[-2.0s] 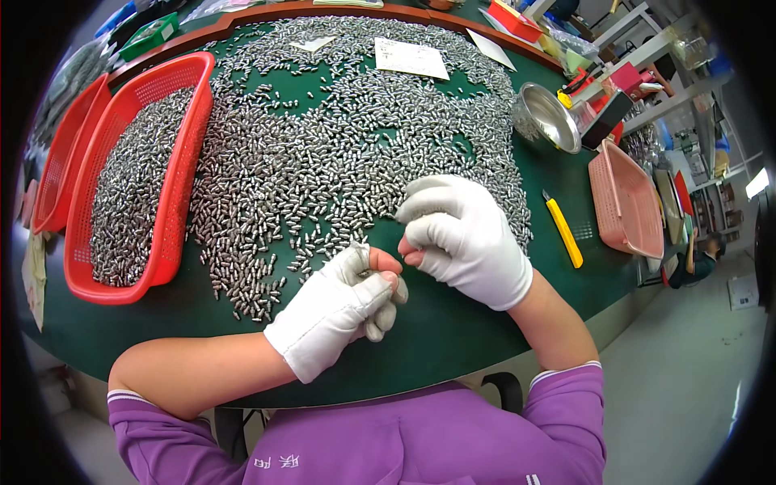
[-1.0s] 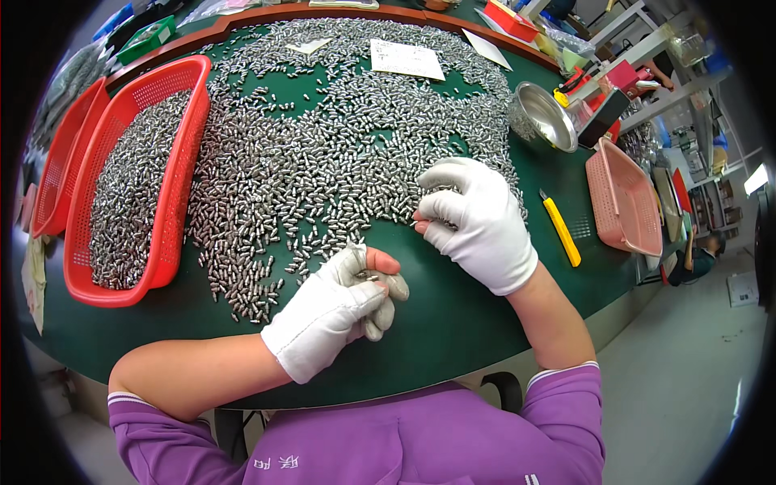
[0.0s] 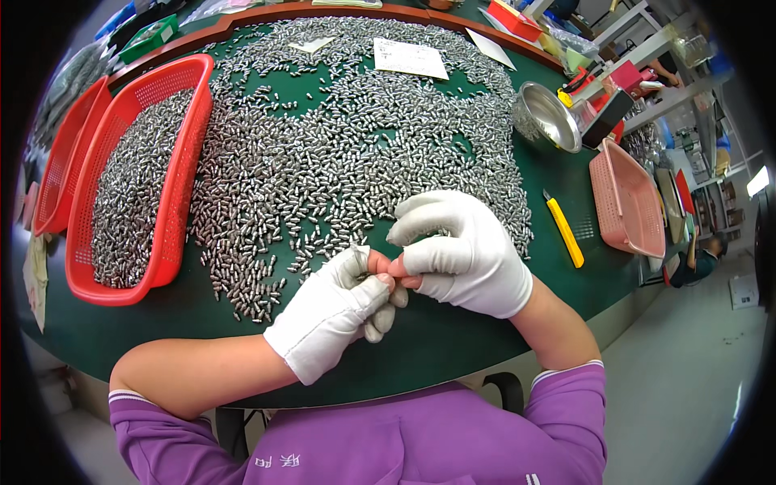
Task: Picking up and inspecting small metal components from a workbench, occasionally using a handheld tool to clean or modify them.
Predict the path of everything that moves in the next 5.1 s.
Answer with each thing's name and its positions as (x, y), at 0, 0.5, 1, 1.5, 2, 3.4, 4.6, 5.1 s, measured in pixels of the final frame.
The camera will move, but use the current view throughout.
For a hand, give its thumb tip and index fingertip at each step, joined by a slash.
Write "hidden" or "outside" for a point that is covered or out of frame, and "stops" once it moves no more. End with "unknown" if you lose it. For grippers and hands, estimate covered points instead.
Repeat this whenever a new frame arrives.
right hand: (401, 289)/(404, 266) (417, 229)/(417, 217) (400, 263)/(411, 243) (401, 291)/(404, 261) (413, 231)/(413, 213) (411, 234)/(415, 225) (406, 230)/(404, 217) (406, 227)/(408, 216)

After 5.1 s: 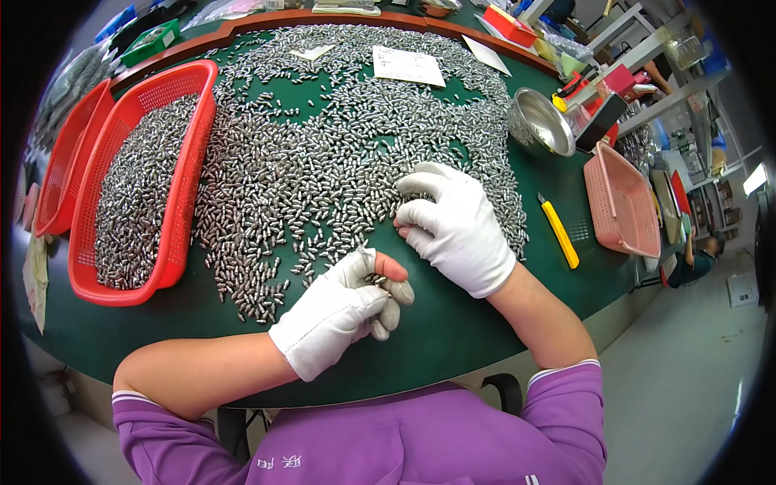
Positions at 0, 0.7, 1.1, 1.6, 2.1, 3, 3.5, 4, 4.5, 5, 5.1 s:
left hand: (393, 286)/(398, 275) (382, 266)/(388, 278) (387, 272)/(392, 276) (393, 283)/(401, 285) (390, 288)/(401, 287) (408, 322)/(415, 327) (377, 260)/(379, 273) (368, 253)/(379, 269) (384, 274)/(387, 273) (376, 257)/(376, 267) (375, 261)/(379, 268)
right hand: (405, 230)/(408, 220) (402, 287)/(405, 260) (416, 246)/(415, 229) (419, 251)/(404, 236) (551, 171)/(543, 167) (381, 252)/(378, 244) (387, 260)/(397, 242) (385, 266)/(386, 251) (385, 241)/(382, 228) (382, 259)/(387, 245) (381, 263)/(383, 249)

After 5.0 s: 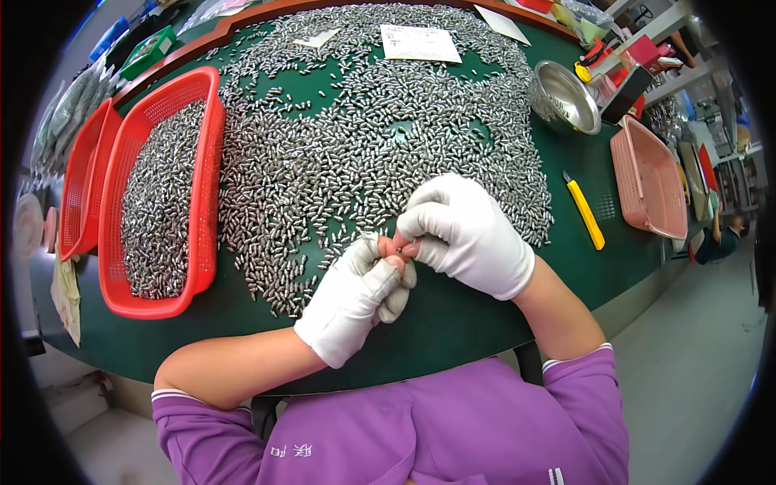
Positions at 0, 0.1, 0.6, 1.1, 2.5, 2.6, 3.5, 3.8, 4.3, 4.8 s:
left hand: (399, 250)/(400, 257) (398, 254)/(403, 258) (387, 244)/(395, 251) (404, 266)/(408, 257) (401, 260)/(404, 252) (400, 260)/(404, 253) (390, 245)/(397, 249) stops
right hand: (406, 250)/(409, 237) (405, 255)/(406, 242) (403, 252)/(401, 239) (412, 224)/(409, 214) (416, 215)/(418, 206) (416, 217)/(419, 207) (403, 256)/(410, 240) (422, 212)/(422, 198) (408, 236)/(414, 219) (404, 255)/(406, 233)

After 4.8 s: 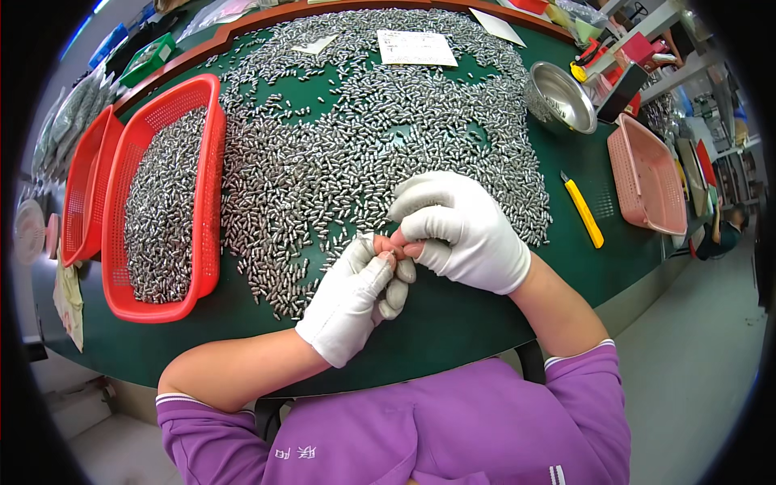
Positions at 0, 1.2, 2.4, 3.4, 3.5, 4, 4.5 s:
right hand: (404, 258)/(406, 236) (401, 260)/(401, 239) (422, 212)/(414, 200) (411, 240)/(413, 225) (409, 255)/(408, 237) (405, 257)/(409, 240) (416, 218)/(415, 207)

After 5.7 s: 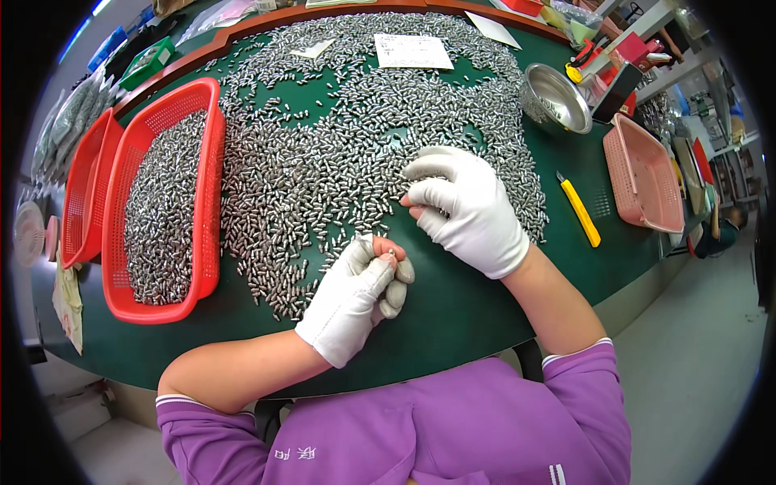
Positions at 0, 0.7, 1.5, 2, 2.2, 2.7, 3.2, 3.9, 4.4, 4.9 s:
yellow utility knife: (578, 210) (578, 210) (578, 210) (578, 210) (578, 210) (573, 207) (489, 338) (482, 336) (459, 336) (452, 337)
left hand: (393, 255)/(395, 257) (396, 251)/(399, 254) (191, 173)/(183, 152) (369, 235)/(362, 228) (367, 269)/(364, 265) (392, 318)/(393, 312) (395, 319)/(392, 310) (397, 301)/(410, 299) (392, 297)/(393, 296) (390, 302)/(392, 303)
right hand: (416, 214)/(415, 202) (398, 253)/(406, 235) (389, 224)/(394, 214) (383, 247)/(383, 230) (409, 203)/(407, 185) (576, 220)/(583, 212) (492, 355)/(501, 312) (485, 350)/(491, 320) (469, 352)/(468, 325) (467, 357)/(460, 328)

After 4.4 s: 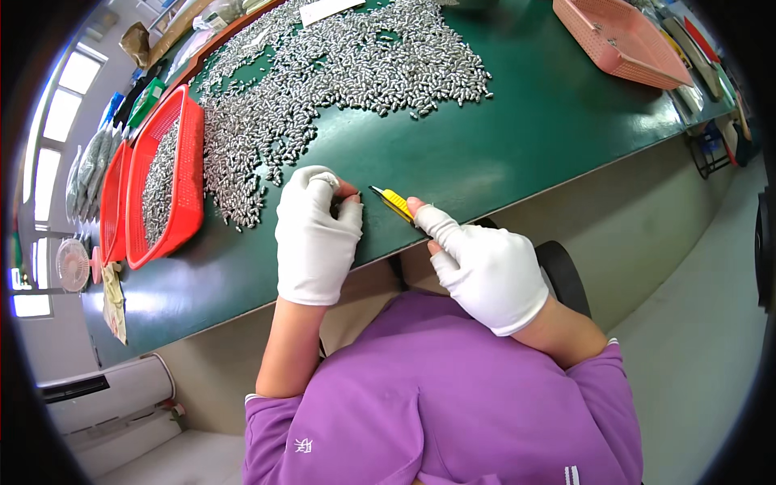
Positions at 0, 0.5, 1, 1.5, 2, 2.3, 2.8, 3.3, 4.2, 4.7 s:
yellow utility knife: (410, 216) (400, 217) (478, 125) (531, 75) stops
small silver metal component: (360, 196) (360, 199) (344, 200) (326, 220) hidden hidden hidden hidden hidden hidden
small silver metal component: hidden hidden hidden hidden hidden hidden (386, 145) (363, 142) (352, 152) (356, 153)
left hand: (343, 197)/(340, 193) (342, 202)/(339, 199) (338, 206)/(336, 198) (323, 219)/(332, 203) (356, 196)/(361, 198) (376, 179)/(378, 181) (344, 161)/(352, 158) (356, 155)/(363, 163) (349, 141)/(361, 160) (352, 146)/(360, 158)
right hand: (439, 241)/(418, 200) (437, 248)/(408, 205) (511, 174)/(499, 117) (505, 115)/(503, 86) (444, 128)/(435, 97) (404, 127)/(398, 111) (405, 122)/(394, 114) (375, 142)/(375, 133) (374, 152)/(362, 138) (376, 145)/(364, 132)

